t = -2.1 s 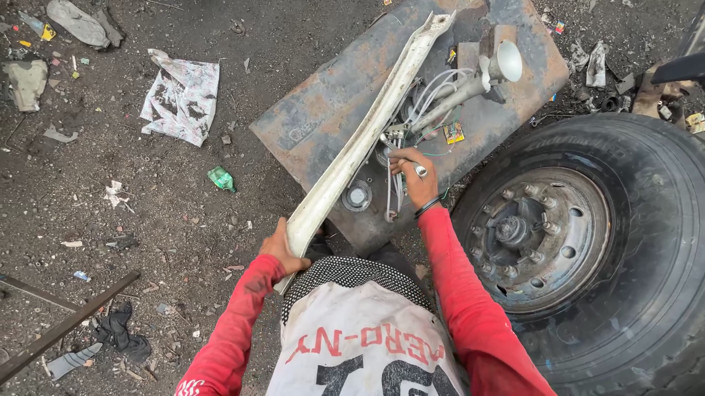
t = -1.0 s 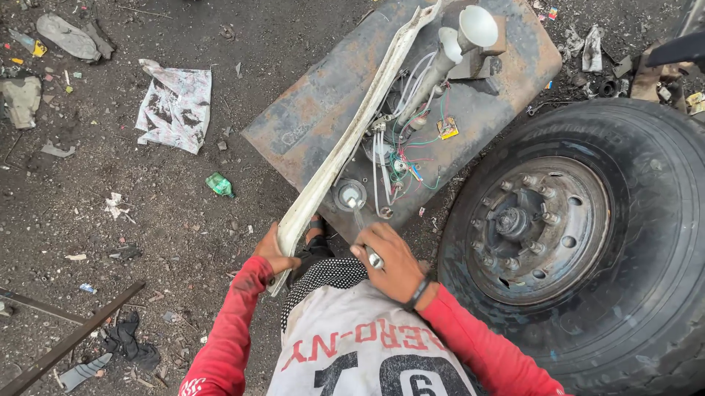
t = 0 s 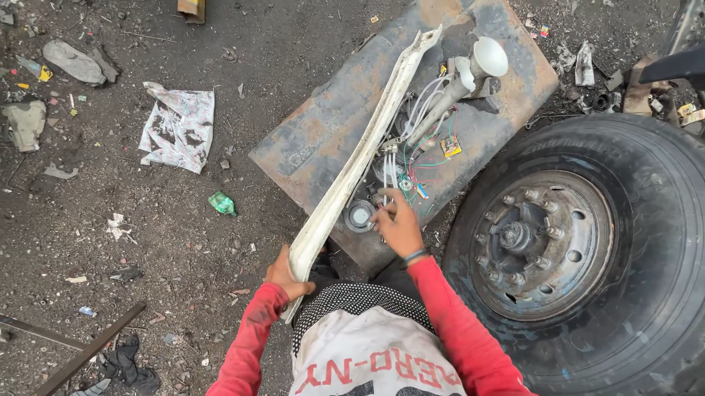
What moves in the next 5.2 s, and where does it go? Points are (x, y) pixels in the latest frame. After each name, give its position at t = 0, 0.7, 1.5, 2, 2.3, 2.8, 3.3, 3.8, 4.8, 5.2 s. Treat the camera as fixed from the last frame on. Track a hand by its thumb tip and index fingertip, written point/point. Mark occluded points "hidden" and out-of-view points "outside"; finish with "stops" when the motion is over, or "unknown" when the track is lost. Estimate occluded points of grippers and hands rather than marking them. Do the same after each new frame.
white metal bracket with air horns and tubes: (366, 157) (367, 147) (361, 147) (368, 151) (370, 145) (375, 143) (377, 139) (361, 155) stops
silver ring spanner: (384, 204) (379, 190) (371, 186) (366, 184) hidden hidden hidden (385, 208) (383, 200) (383, 184)
left hand: (311, 286)/(281, 243) (315, 282)/(286, 243) (314, 278)/(287, 242) (316, 283)/(287, 241) (317, 278)/(292, 242) (318, 277)/(294, 235) (321, 275)/(289, 233) (314, 277)/(300, 244) (316, 273)/(295, 248) (318, 278)/(284, 244)
right hand: (382, 215)/(382, 195) (375, 192)/(382, 149) (368, 180)/(377, 144) (379, 165)/(371, 160) (378, 153)/(368, 149) (377, 149)/(369, 147) (377, 155)/(368, 152) (379, 224)/(397, 218) (390, 220)/(388, 212) (383, 187)/(389, 188)

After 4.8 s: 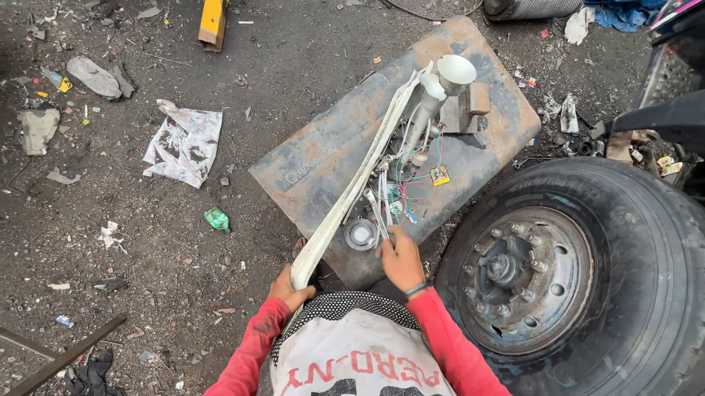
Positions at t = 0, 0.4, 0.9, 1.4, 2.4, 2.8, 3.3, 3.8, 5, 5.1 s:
silver ring spanner: (382, 223) (382, 211) (379, 200) (382, 208) (388, 196) (364, 216) (370, 218) (388, 197) (347, 220) (346, 220)
left hand: (312, 292)/(293, 267) (314, 297)/(283, 262) (313, 297)/(284, 260) (312, 298)/(283, 260) (310, 299)/(284, 262) (309, 299)/(283, 260) (308, 300)/(286, 262) (306, 299)/(290, 269) (309, 221)/(305, 213) (329, 194)/(331, 188)
right hand: (387, 242)/(386, 236) (382, 213)/(388, 215) (377, 209)/(376, 213) (386, 212)/(380, 215) (390, 203)/(393, 210) (352, 229)/(354, 238) (363, 223)/(362, 233) (385, 199)/(378, 204) (338, 233)/(345, 238) (331, 237)/(344, 235)

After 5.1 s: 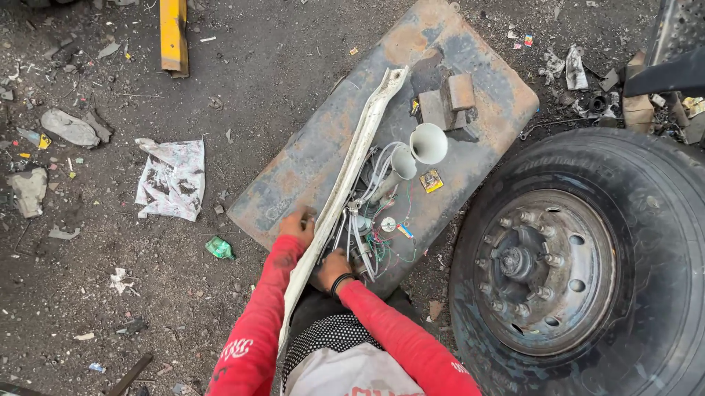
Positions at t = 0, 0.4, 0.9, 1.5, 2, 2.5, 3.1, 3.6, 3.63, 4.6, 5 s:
silver ring spanner: (337, 240) (340, 244) (344, 243) (331, 246) (338, 246) (339, 248) (342, 240) (342, 251) (343, 253) (342, 240) (332, 244)
left hand: (311, 221)/(312, 214) (329, 208)/(335, 201) (327, 208)/(335, 203) (327, 207)/(333, 202) (328, 208)/(333, 202) (325, 211)/(331, 204) (324, 213)/(328, 205) (326, 214)/(332, 207) (326, 214)/(332, 207) (323, 220)/(326, 211) (323, 219)/(327, 212)
right hand: (324, 262)/(338, 255) (332, 256)/(330, 251) (340, 252)/(335, 247) (321, 261)/(321, 270) (328, 258)/(328, 257) (332, 259)/(332, 258) (334, 256)/(342, 252) (328, 260)/(331, 254) (331, 260)/(334, 253) (336, 255)/(344, 253) (311, 270)/(331, 259)

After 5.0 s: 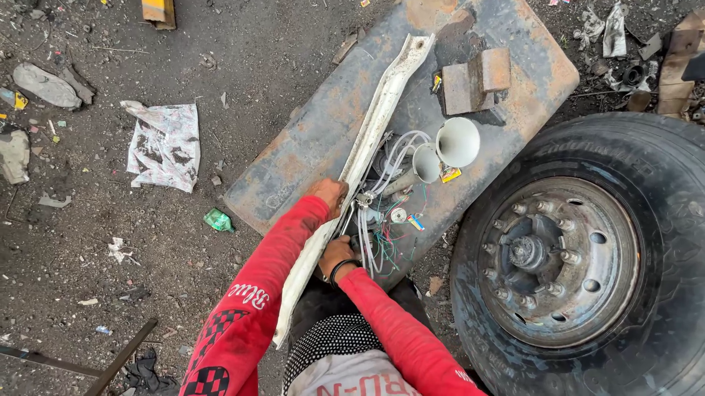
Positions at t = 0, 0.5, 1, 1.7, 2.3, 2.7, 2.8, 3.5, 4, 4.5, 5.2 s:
white metal bracket with air horns and tubes: (351, 178) (347, 184) (347, 185) (348, 187) (351, 179) (354, 169) (349, 174) (339, 178) (340, 185) (336, 186) (334, 177)
silver ring spanner: (343, 229) (332, 242) (356, 234) (342, 235) (359, 250) (421, 233) (439, 234) (445, 234) (437, 231) (438, 252) (384, 231)
left hand: (334, 205)/(338, 197) (332, 202)/(341, 194) (335, 199)/(338, 194) (336, 206)/(343, 196) (300, 273)/(289, 261) (306, 284)/(286, 257) (303, 284)/(286, 256) (315, 290)/(308, 275) (310, 296)/(304, 283) (284, 297)/(262, 270) (269, 279)/(260, 279)
right hand: (320, 255)/(341, 244) (333, 252)/(341, 251) (348, 237)/(352, 240) (327, 258)/(341, 250) (364, 274)/(362, 275) (420, 257)/(413, 259) (435, 257)/(427, 258) (438, 252)/(432, 256) (432, 248)/(428, 254) (442, 272)/(433, 282) (396, 257)/(382, 256)

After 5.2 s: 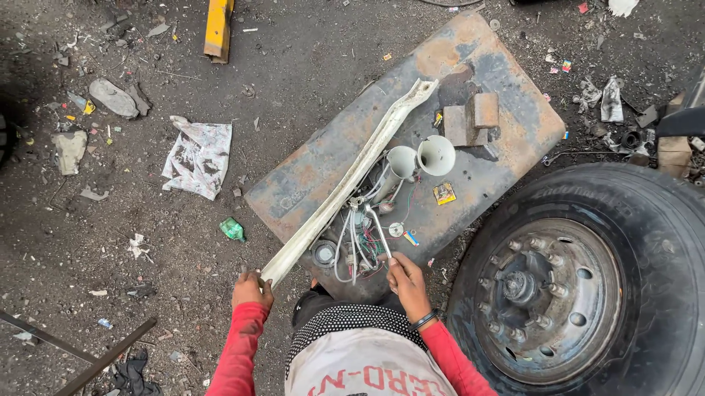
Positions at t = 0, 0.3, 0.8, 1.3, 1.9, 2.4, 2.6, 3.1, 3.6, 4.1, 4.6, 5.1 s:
white metal bracket with air horns and tubes: (344, 191) (347, 185) (347, 185) (335, 188) (335, 192) (353, 181) (361, 179) (370, 182) (372, 185) (362, 190) stops
silver ring spanner: (382, 238) (353, 226) (331, 171) (360, 179) (356, 182) (349, 184) (354, 186) (347, 185) (335, 199) (328, 177) (331, 180) (332, 184)
left hand: (270, 280)/(262, 279) (320, 246)/(320, 245) (328, 183)/(334, 184) (354, 181)/(352, 191) (351, 181)/(345, 187) (346, 194)/(345, 188) (343, 202)/(351, 184) (342, 202)/(340, 189) (340, 198)/(331, 196) (323, 175)/(318, 186) (331, 177)/(322, 178) (331, 179)/(324, 181)
right hand: (390, 261)/(378, 261) (358, 248)/(356, 244) (409, 150)/(425, 128) (421, 169)/(424, 162) (421, 170)/(426, 164) (425, 170)/(431, 165) (427, 170)/(432, 166) (429, 172)/(436, 166) (426, 173)/(435, 167) stops

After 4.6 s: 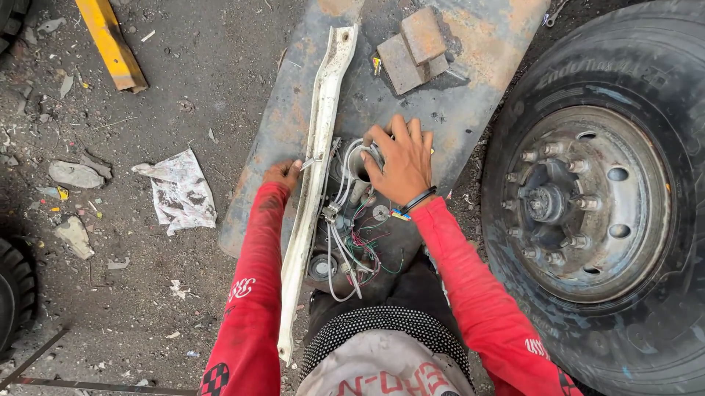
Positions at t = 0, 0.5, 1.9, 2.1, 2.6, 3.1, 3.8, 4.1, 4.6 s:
white metal bracket with air horns and tubes: (311, 189) (310, 187) (317, 182) (318, 186) (321, 185) (320, 185) (321, 176) (318, 198) (323, 205)
silver ring spanner: (303, 165) (308, 173) (306, 166) (308, 164) (308, 173) (312, 175) (316, 175) (286, 188) (288, 215)
left hand: (300, 164)/(294, 166) (298, 168)/(295, 170) (307, 167)/(305, 173) (312, 167)/(310, 176) (320, 170)/(322, 193) (317, 169)/(323, 189) (313, 173)/(311, 183) (295, 186)/(289, 185) (266, 305)/(259, 307)
right hand: (365, 156)/(369, 145) (365, 155)/(369, 147) (364, 147)/(370, 138) (363, 146)/(371, 137) (363, 145)/(370, 138) (366, 143)/(374, 136) (367, 143)/(375, 139) (371, 147)/(375, 138) (358, 147)/(370, 101)

